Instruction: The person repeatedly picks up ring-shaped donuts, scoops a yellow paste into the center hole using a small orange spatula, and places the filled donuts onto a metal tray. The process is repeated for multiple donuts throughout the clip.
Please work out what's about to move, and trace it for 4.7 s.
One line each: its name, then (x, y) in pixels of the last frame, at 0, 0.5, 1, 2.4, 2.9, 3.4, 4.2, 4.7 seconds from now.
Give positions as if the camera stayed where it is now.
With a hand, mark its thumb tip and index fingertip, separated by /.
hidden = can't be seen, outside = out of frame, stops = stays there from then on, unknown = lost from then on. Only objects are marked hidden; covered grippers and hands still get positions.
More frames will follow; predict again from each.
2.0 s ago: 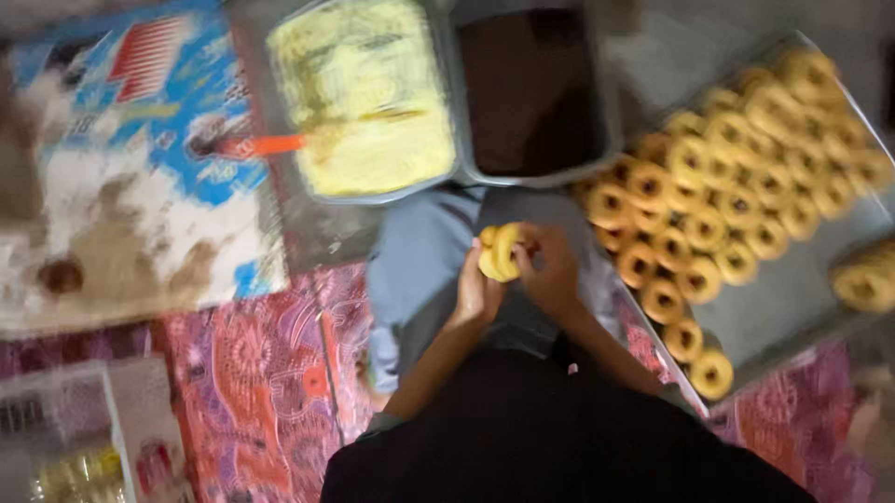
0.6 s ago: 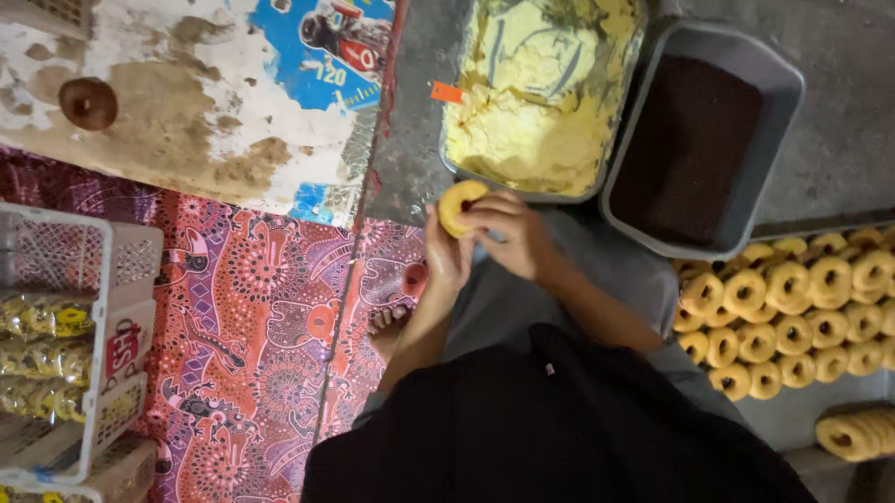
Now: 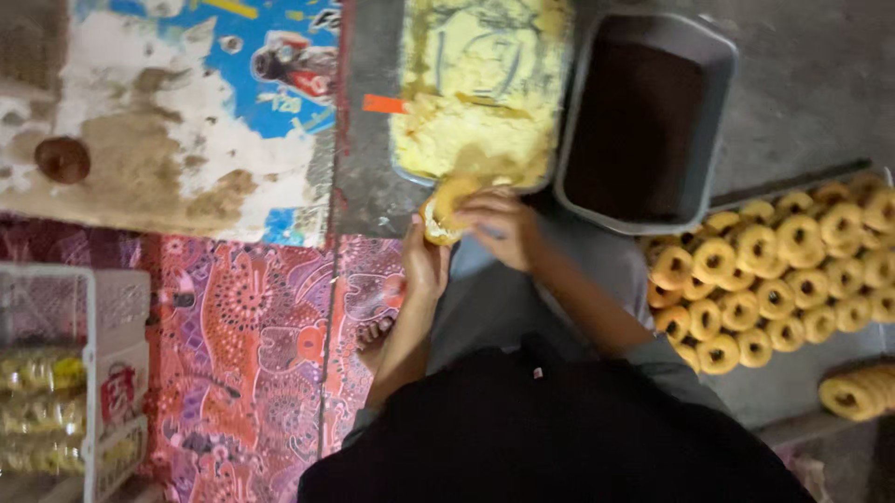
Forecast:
golden ring donut: (459, 200) (656, 166) (664, 153) (728, 344) stops
golden ring donut: (439, 224) (568, 183) (587, 170) hidden hidden hidden hidden hidden
golden ring donut: hidden hidden hidden (795, 322) (658, 261) (478, 218) (431, 163) (458, 143)
golden ring donut: hidden hidden hidden (807, 321) (610, 255) (463, 213) (428, 203) (430, 200)
left hand: (412, 217)/(433, 201) (563, 181)/(560, 179) (575, 172)/(583, 169) (568, 160)/(569, 138) (620, 218)/(632, 224) (453, 208)/(488, 199) (395, 203)/(419, 187) (403, 202)/(424, 186)
right hand: (474, 229)/(466, 214) (627, 182)/(632, 171) (636, 186)/(644, 169) (793, 328)/(820, 325) (647, 265)/(658, 244) (494, 227)/(492, 208) (448, 185)/(440, 164) (454, 172)/(444, 152)

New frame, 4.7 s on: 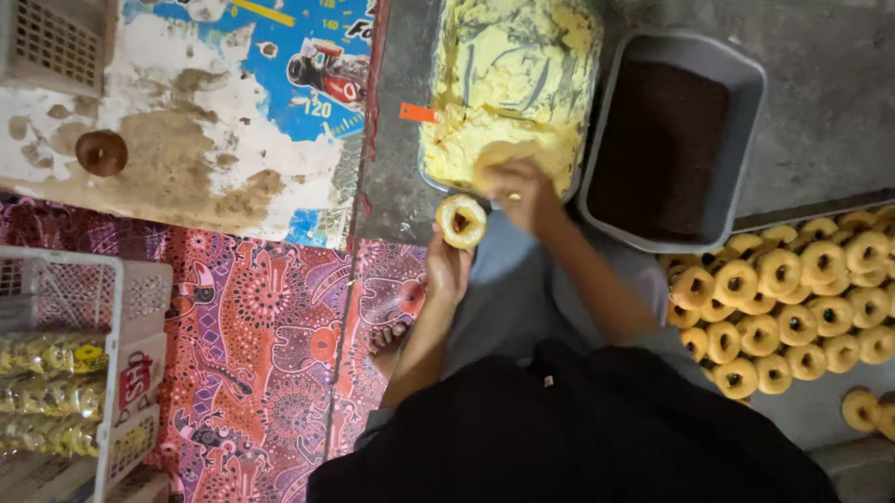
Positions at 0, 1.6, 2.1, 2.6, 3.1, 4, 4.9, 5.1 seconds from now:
golden ring donut: (496, 170) (808, 257) (740, 394) (743, 426) stops
golden ring donut: hidden hidden (829, 343) (829, 344) (787, 328) (502, 218) (456, 171) (468, 172)
golden ring donut: (861, 408) (861, 408) (861, 408) (863, 345) outside (502, 283) (431, 202) (429, 203)
left hand: (434, 222)/(455, 207) (612, 167)/(600, 132) (589, 175)/(592, 152) (565, 166)/(560, 147) (664, 274)/(665, 264) (455, 242)/(482, 234) (424, 220)/(438, 199) (412, 219)/(433, 196)
right hand: (489, 197)/(481, 177) (714, 259)/(720, 245) (676, 385)/(673, 364) (775, 338)/(833, 346) (761, 345)/(765, 344) (509, 243)/(503, 217) (464, 191)/(459, 165) (472, 195)/(464, 166)

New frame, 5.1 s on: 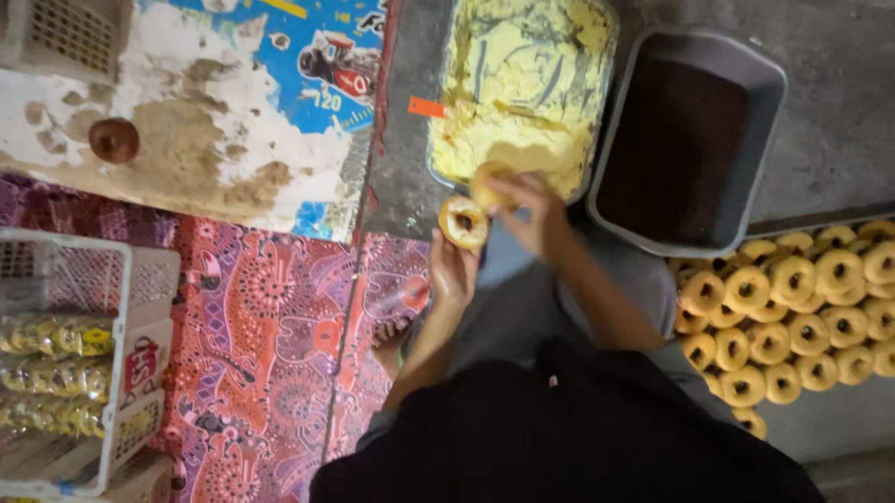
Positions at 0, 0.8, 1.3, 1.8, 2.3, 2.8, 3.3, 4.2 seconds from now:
golden ring donut: (494, 186) (589, 196) (674, 187) (624, 178) (778, 360) (753, 389) stops
golden ring donut: (463, 222) (642, 203) (722, 131) (695, 190) hidden hidden hidden hidden
golden ring donut: outside outside outside outside outside outside outside (449, 174)
golden ring donut: outside outside outside outside outside outside outside (417, 270)
left hand: (434, 227)/(455, 205) (541, 216)/(556, 206) (625, 168)/(622, 161) (596, 178)/(613, 175) (610, 182)/(607, 159) (611, 177)/(610, 157) (641, 201)/(641, 183) (397, 243)/(431, 237)
right hand: (495, 207)/(489, 179) (593, 225)/(602, 197) (690, 194)/(690, 179) (660, 195)/(679, 174) (781, 371)/(781, 368) (746, 366)/(755, 346) (836, 363)/(866, 369) (468, 193)/(464, 176)

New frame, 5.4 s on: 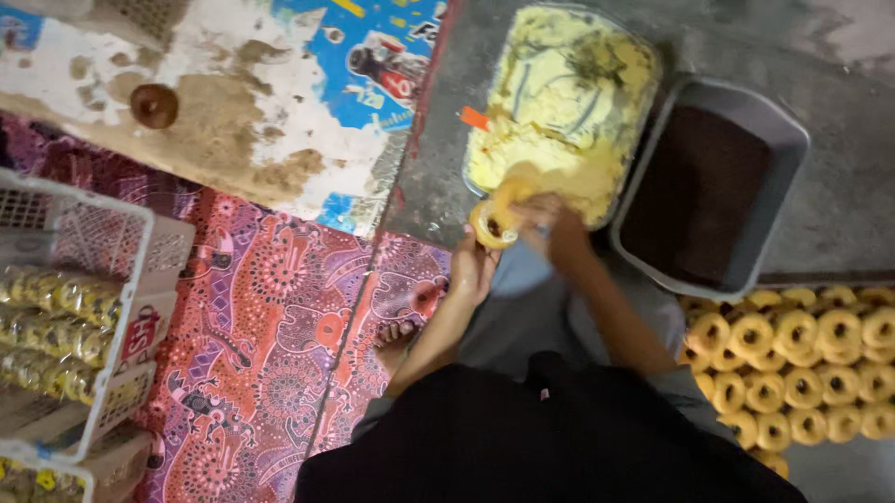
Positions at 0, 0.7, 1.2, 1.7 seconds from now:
golden ring donut: (515, 193) (688, 211) (709, 212) (755, 294)
golden ring donut: (492, 224) (662, 200) (678, 199) hidden
left hand: (466, 221)/(488, 211) (599, 204)/(609, 202) (609, 196)/(623, 201) (644, 194)/(646, 168)
right hand: (524, 222)/(515, 205) (663, 220)/(669, 210) (682, 236)/(699, 218) (747, 314)/(750, 302)

